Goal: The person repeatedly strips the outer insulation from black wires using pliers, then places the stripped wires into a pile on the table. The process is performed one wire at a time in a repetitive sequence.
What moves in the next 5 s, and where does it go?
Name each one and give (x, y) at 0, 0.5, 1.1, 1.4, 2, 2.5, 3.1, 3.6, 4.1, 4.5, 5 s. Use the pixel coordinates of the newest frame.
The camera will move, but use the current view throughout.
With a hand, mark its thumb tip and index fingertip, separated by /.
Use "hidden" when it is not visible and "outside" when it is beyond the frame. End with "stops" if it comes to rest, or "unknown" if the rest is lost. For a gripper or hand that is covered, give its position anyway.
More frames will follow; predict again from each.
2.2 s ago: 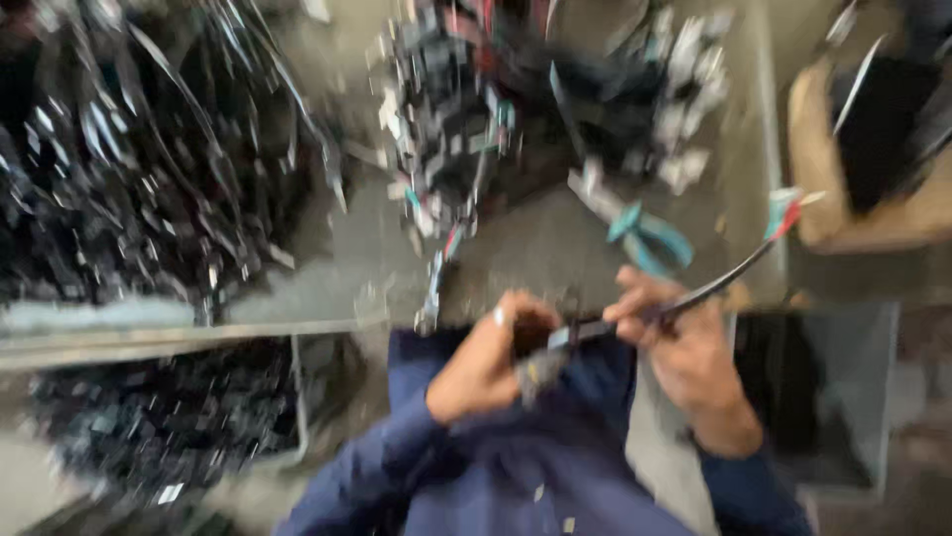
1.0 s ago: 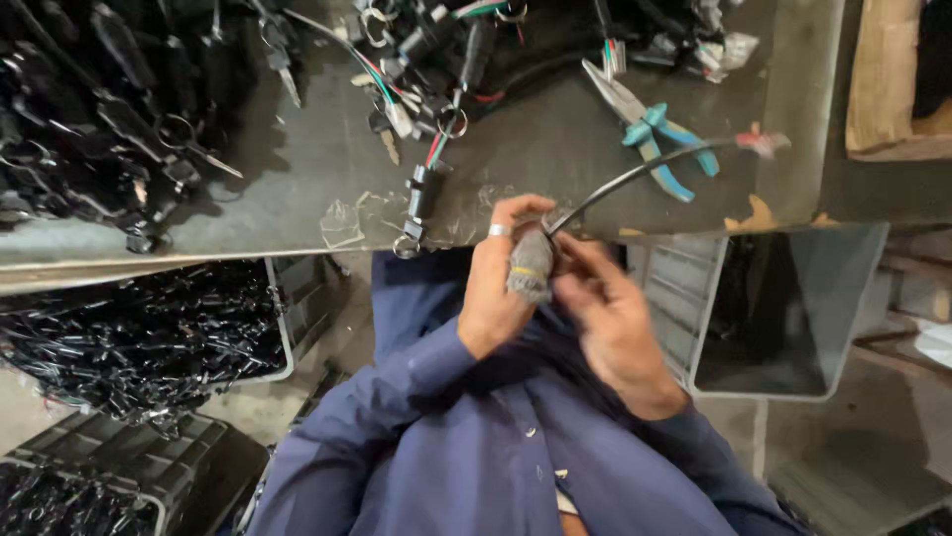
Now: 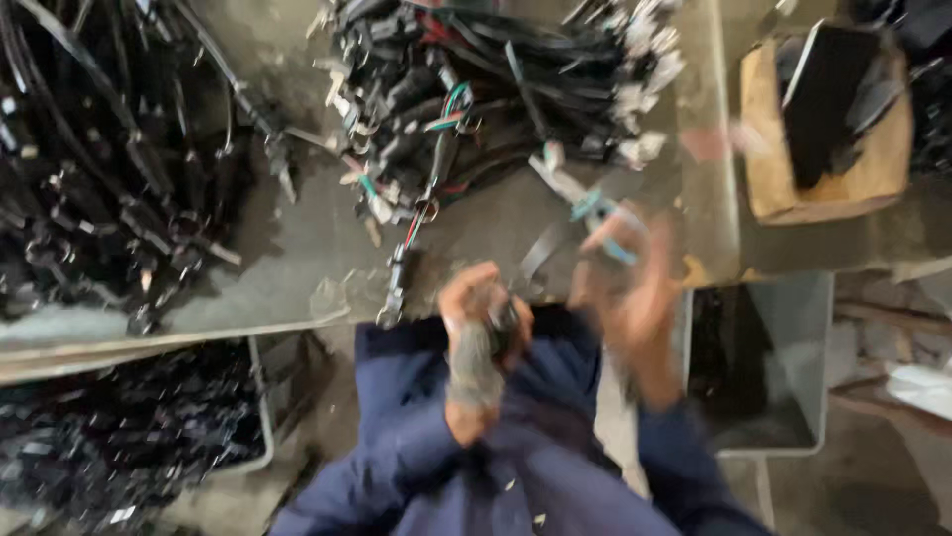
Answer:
teal-handled needle-nose pliers: (592, 205) (555, 345) (550, 331) (552, 324) (544, 331) (533, 336) (541, 337) (569, 185) (579, 188) (589, 191) (589, 191)
black wire with key switch: (547, 246) (576, 265) (532, 254) (542, 233) (557, 232) (555, 237) (458, 225) outside stops
black wire with key switch: hidden hidden hidden hidden hidden hidden hidden hidden (581, 235) (617, 296) (666, 295)
left hand: (501, 292)/(494, 263) (514, 301)/(522, 270) (509, 344)/(507, 293) (515, 331)/(505, 312) (486, 330)/(483, 307) (480, 342)/(480, 293) (431, 358)/(421, 290) (362, 11)/outside (515, 305)/(537, 297) (556, 358)/(560, 317) (540, 379)/(558, 343)
right hand: (567, 272)/(600, 228) (553, 373)/(558, 328) (578, 347)/(551, 297) (585, 341)/(566, 303) (559, 347)/(554, 318) (534, 362)/(533, 328) (536, 342)/(539, 319) (587, 227)/(589, 192) (650, 80)/(566, 97) (756, 224)/(701, 258) (888, 185)/(856, 216)

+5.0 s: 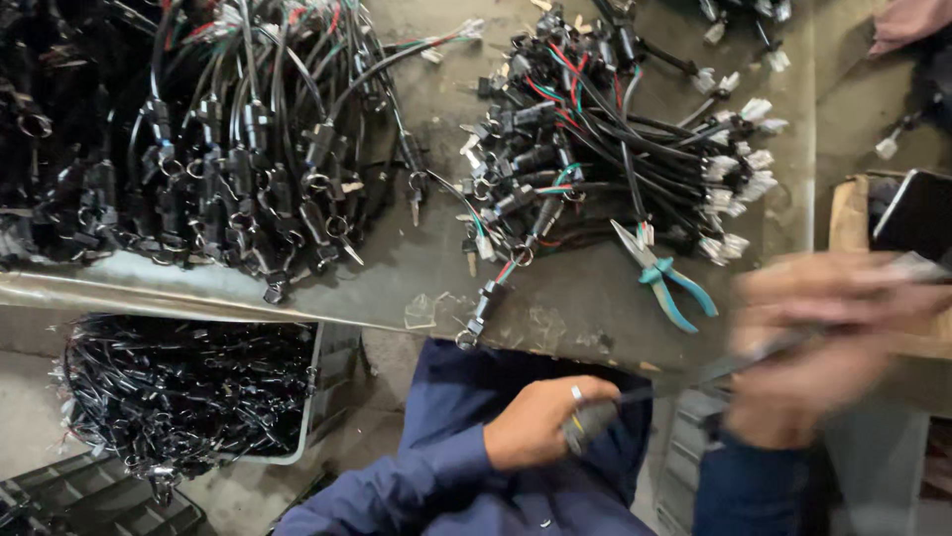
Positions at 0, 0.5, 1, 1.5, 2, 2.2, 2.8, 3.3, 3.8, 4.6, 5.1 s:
teal-handled needle-nose pliers: (657, 272) (657, 272) (657, 272) (657, 272) (657, 272) (657, 272) (626, 401) (615, 403) (609, 395) (594, 412) (595, 421)
black wire with key switch: (721, 368) (642, 334) (667, 361) (613, 307) (644, 337) (633, 338) (623, 296) (632, 382) (603, 309) (624, 322) (618, 332)
left hand: (591, 430)/(613, 400) (577, 385)/(587, 363) (580, 405)/(592, 373) (562, 348)/(571, 329) (615, 401)/(612, 364) (585, 367)/(583, 337) (576, 335)/(582, 320) (554, 363)/(586, 366) (570, 390)/(567, 368) (536, 389)/(537, 370) (575, 420)/(578, 375)
right hand: (927, 300)/(896, 320) (615, 376)/(610, 354) (598, 390)/(599, 378) (589, 385)/(585, 349) (590, 397)/(584, 375) (596, 375)/(587, 353) (623, 427)/(626, 386) (616, 411)/(604, 371) (630, 428)/(616, 382) (594, 433)/(601, 413) (589, 432)/(583, 402)

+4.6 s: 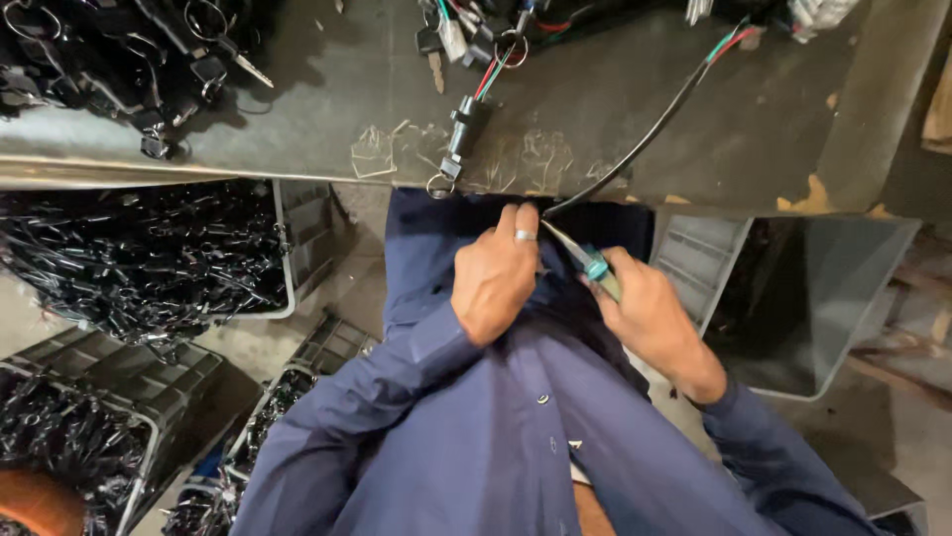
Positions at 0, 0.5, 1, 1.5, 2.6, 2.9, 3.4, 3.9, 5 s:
teal-handled needle-nose pliers: (595, 268) (597, 279) (663, 203) (665, 108) (660, 86) stops
black wire with key switch: (637, 152) (636, 166) (180, 44) hidden hidden hidden hidden hidden hidden
black wire with key switch: hidden hidden hidden hidden (728, 249) (719, 215) (711, 235) (694, 226) (676, 216)
left hand: (525, 246)/(525, 225) (575, 286)/(579, 230) (245, 98)/outside outside (606, 291)/(632, 257) (609, 269)/(612, 252) (577, 265)/(584, 226) (573, 274)/(572, 233) (612, 266)/(625, 240)
right hand: (592, 287)/(601, 265) (587, 287)/(581, 255) (633, 233)/(651, 188) (671, 141)/(689, 91) outside/(951, 179) (806, 195)/(714, 230) (624, 254)/(616, 239) (612, 250)/(623, 235) (600, 281)/(600, 250)

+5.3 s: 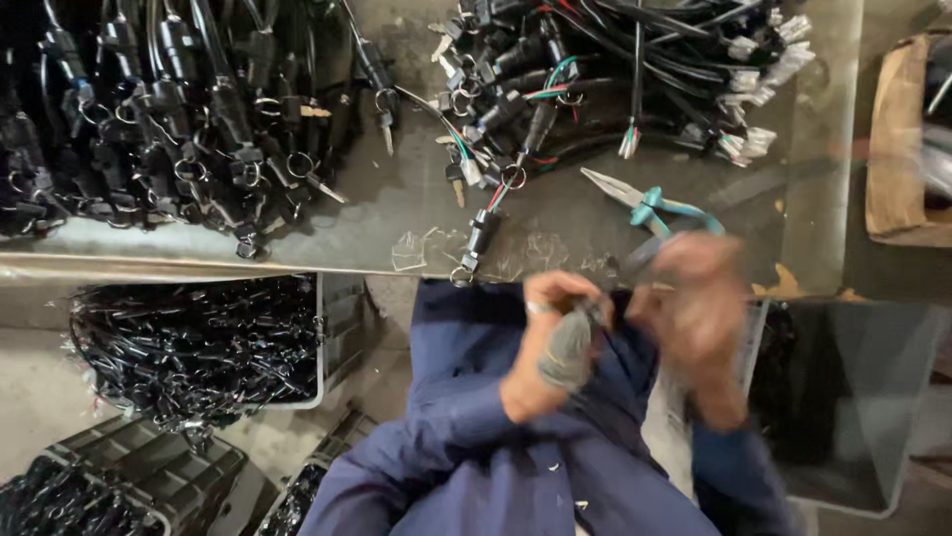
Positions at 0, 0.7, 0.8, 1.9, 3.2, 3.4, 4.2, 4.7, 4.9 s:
teal-handled needle-nose pliers: (646, 205) (626, 316) (641, 324) (605, 321) (589, 326) (631, 336) (674, 163) stops
black wire with key switch: (647, 253) (655, 267) (669, 296) (606, 222) (579, 233) (417, 275) (383, 68) stops
black wire with key switch: hidden hidden hidden hidden hidden hidden hidden (675, 281) (720, 308)
left hand: (602, 319)/(576, 282) (584, 296)/(592, 271) (586, 322)/(600, 287) (539, 320)/(541, 289) (530, 338)/(528, 269) (421, 291)/(409, 249) unknown
right hand: (625, 290)/(649, 259) (641, 353)/(630, 303) (643, 345)/(635, 298) (617, 339)/(610, 310) (601, 354)/(583, 321) (626, 334)/(613, 306) (708, 246)/(646, 210) (870, 240)/(824, 259) outside/(927, 258)

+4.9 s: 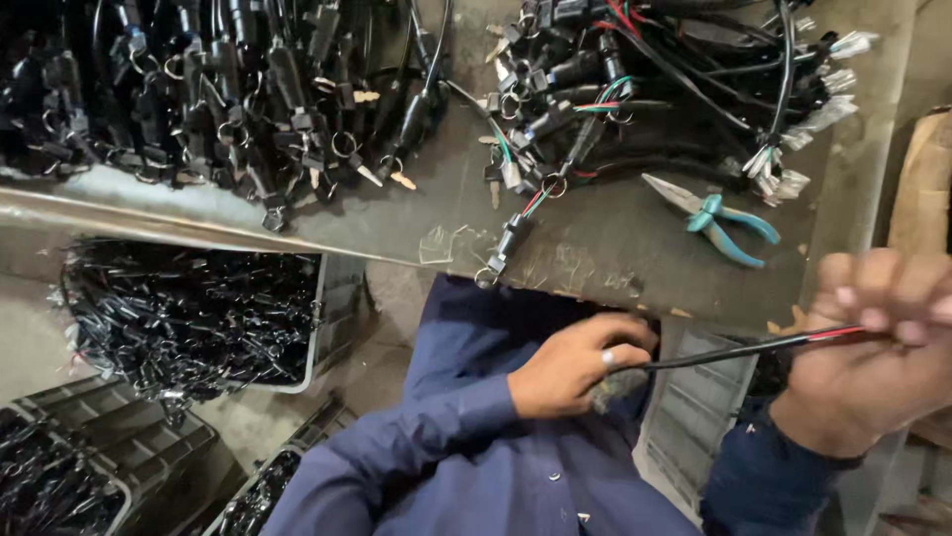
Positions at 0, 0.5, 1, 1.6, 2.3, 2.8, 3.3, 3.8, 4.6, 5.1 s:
teal-handled needle-nose pliers: (705, 213) (705, 213) (705, 213) (705, 213) (705, 213) (633, 365) (653, 348) (627, 347) (608, 362) (615, 386)
black wire with key switch: (736, 351) (723, 308) (715, 342) (687, 254) (724, 309) (697, 269) (723, 362) (650, 252) (660, 288) (676, 324)
left hand: (619, 377)/(645, 354) (610, 359)/(617, 345) (593, 361)/(621, 315) (587, 312)/(592, 292) (626, 342)/(616, 295) (590, 295)/(595, 285) (600, 380)/(615, 324) (577, 345)/(573, 326) (541, 349)/(553, 314) (572, 408)/(598, 353)
right hand: outside/(949, 328) (671, 327)/(659, 315) (619, 350)/(628, 339) (613, 354)/(606, 319) (629, 338)/(634, 312) (618, 396)/(622, 361) (643, 364)/(644, 329) (642, 374)/(632, 335) (601, 388)/(610, 354) (599, 396)/(591, 367)

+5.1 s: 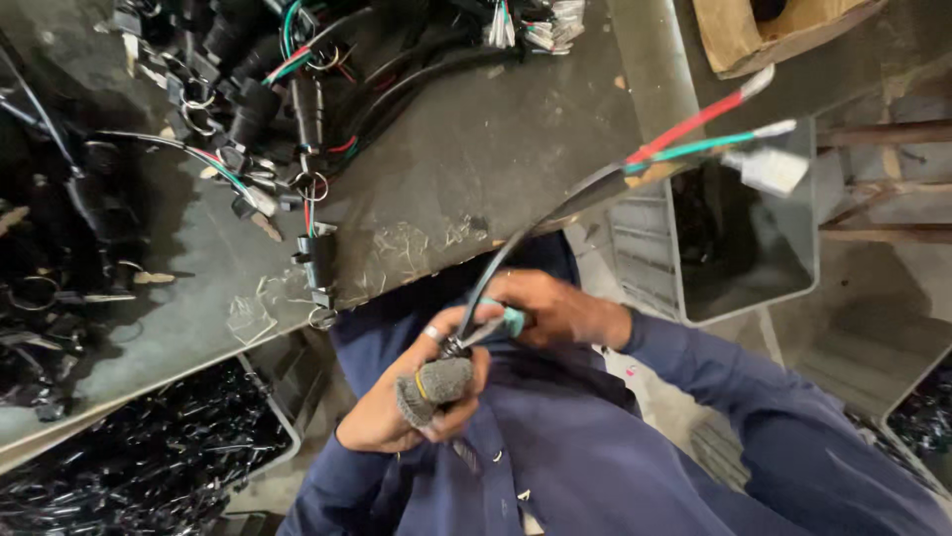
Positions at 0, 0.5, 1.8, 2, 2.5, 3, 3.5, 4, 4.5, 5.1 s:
teal-handled needle-nose pliers: (509, 320) (529, 286) (445, 168) stops
black wire with key switch: (528, 231) (65, 246) hidden hidden hidden hidden hidden hidden hidden hidden
black wire with key switch: hidden hidden hidden hidden outside outside (509, 301) (541, 233) (555, 224) (588, 251)
left hand: (468, 377)/(469, 305) (181, 337)/(103, 282) outside outside (362, 32)/outside (404, 102)/outside (494, 314)/(495, 289) (482, 312)/(481, 280) (465, 304)/(456, 266) (472, 340)/(463, 301)
right hand: (509, 327)/(484, 309) (532, 277)/(509, 254) (538, 27)/outside outside outside outside (652, 137)/(584, 194) (586, 171)/(566, 201) (490, 278)/(495, 255) (498, 313)/(501, 262)

